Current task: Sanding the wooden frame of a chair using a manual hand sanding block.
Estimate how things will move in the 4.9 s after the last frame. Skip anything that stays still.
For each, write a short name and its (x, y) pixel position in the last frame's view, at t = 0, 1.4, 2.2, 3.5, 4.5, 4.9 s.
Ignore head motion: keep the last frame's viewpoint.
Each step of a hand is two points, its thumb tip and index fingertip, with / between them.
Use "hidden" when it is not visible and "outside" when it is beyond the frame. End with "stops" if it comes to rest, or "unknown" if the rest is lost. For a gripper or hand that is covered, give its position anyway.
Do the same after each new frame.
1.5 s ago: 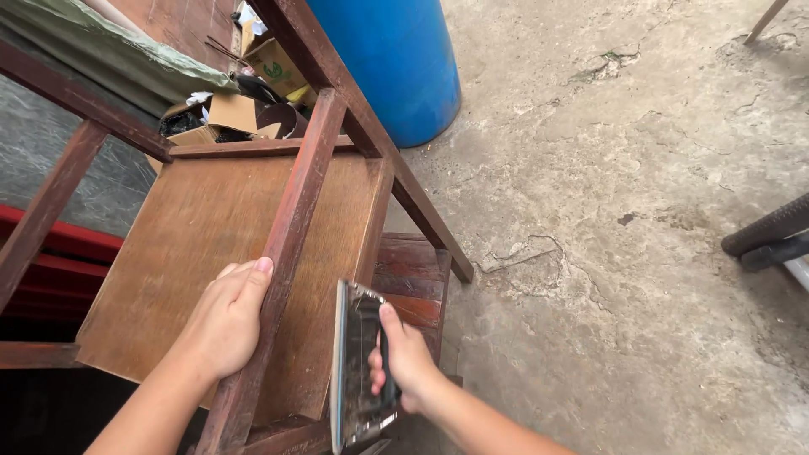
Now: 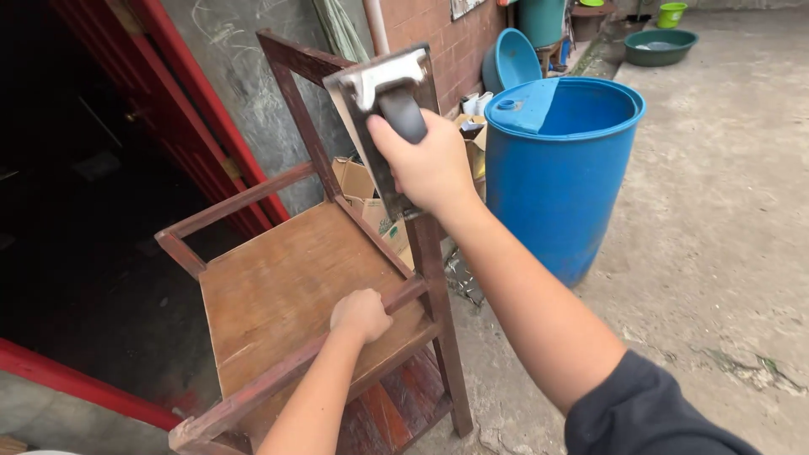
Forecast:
hand sanding block with black handle: (394, 133) (427, 170) (405, 104) (434, 205) (441, 138) (497, 284)
right hand: (383, 139)/(396, 161) (434, 175)/(437, 187) (417, 129)/(423, 147) (436, 180)/(441, 194) (439, 143)/(447, 152) (497, 270)/(502, 279)

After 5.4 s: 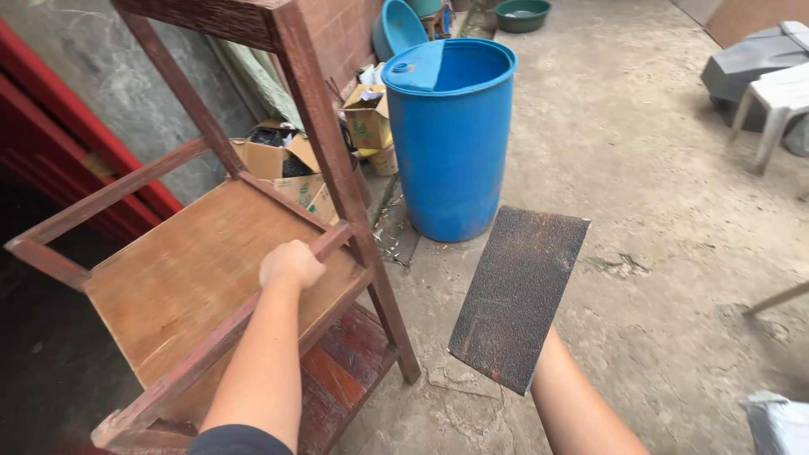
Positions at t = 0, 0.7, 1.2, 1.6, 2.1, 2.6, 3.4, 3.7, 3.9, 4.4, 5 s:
hand sanding block with black handle: (521, 297) (516, 368) (482, 221) (450, 205) (452, 266) (464, 222) (318, 79) (329, 133) (332, 48) (335, 109) (352, 167)
right hand: (532, 270)/(522, 276) (510, 358)/(526, 367) (500, 248)/(489, 246) (477, 227)/(508, 169) (458, 244)/(460, 253) (495, 241)/(480, 210) (324, 71)/(340, 74) (328, 111)/(338, 112) (335, 48)/(347, 72) (344, 108)/(351, 102) (356, 161)/(359, 152)

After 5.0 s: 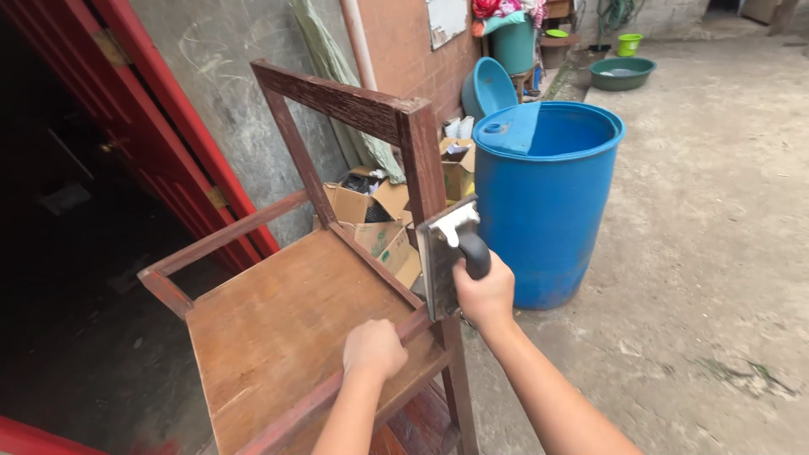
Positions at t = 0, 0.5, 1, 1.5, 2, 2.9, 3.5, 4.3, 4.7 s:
hand sanding block with black handle: (453, 258) (440, 281) (452, 262) (440, 246) (455, 274) (425, 195) (425, 120) (436, 108) (428, 108)
right hand: (459, 253)/(462, 242) (449, 270)/(454, 257) (459, 241)/(464, 224) (447, 234)/(453, 218) (467, 265)/(470, 254) (450, 185)/(460, 177) (446, 135)/(456, 125) (450, 93)/(466, 76) (446, 95)/(466, 75)

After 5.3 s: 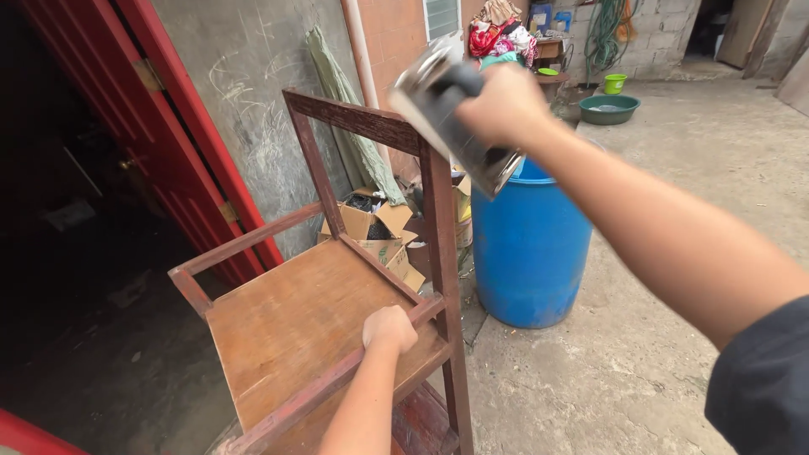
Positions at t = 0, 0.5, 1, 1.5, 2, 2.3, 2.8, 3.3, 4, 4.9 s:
hand sanding block with black handle: (455, 114) (448, 129) (441, 227) (446, 222) (445, 284) (461, 344) (464, 332) (449, 320) (445, 258) (435, 254)
right hand: (466, 107)/(478, 104) (460, 118)/(472, 119) (449, 232)/(453, 225) (460, 235)/(465, 231) (454, 300)/(462, 296) (465, 349)/(471, 344) (465, 331)/(472, 325) (454, 323)/(461, 316) (452, 274)/(461, 267) (445, 277)/(454, 273)

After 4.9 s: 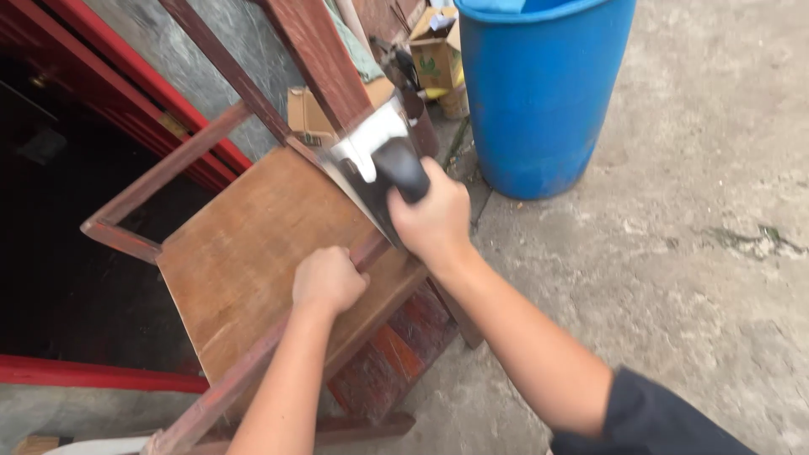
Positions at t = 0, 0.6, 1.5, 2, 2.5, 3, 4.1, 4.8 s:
hand sanding block with black handle: (382, 171) (423, 267) (589, 314) (668, 427) (655, 434) (630, 441) (576, 400) (442, 270)
right hand: (400, 202)/(413, 194) (428, 262)/(434, 248) (597, 312)/(601, 318) (683, 425)/(693, 435) (671, 430)/(678, 440) (645, 437)/(655, 449) (579, 394)/(577, 392) (430, 277)/(441, 292)

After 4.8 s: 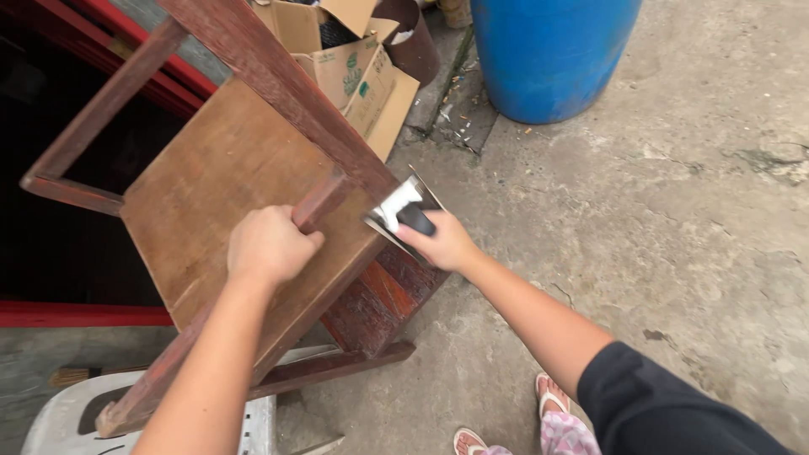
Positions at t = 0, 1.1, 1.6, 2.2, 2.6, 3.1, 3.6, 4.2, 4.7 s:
hand sanding block with black handle: (410, 220) (420, 212) (395, 198) (365, 176) (351, 168) (359, 140) (373, 146) (421, 195) (417, 156)
right hand: (395, 229)/(410, 244) (415, 236)/(418, 228) (404, 231)/(407, 221) (380, 211)/(388, 206) (366, 211)/(374, 200) (375, 189)/(383, 179) (382, 191)/(391, 185) (409, 218)/(417, 213) (409, 191)/(417, 188)

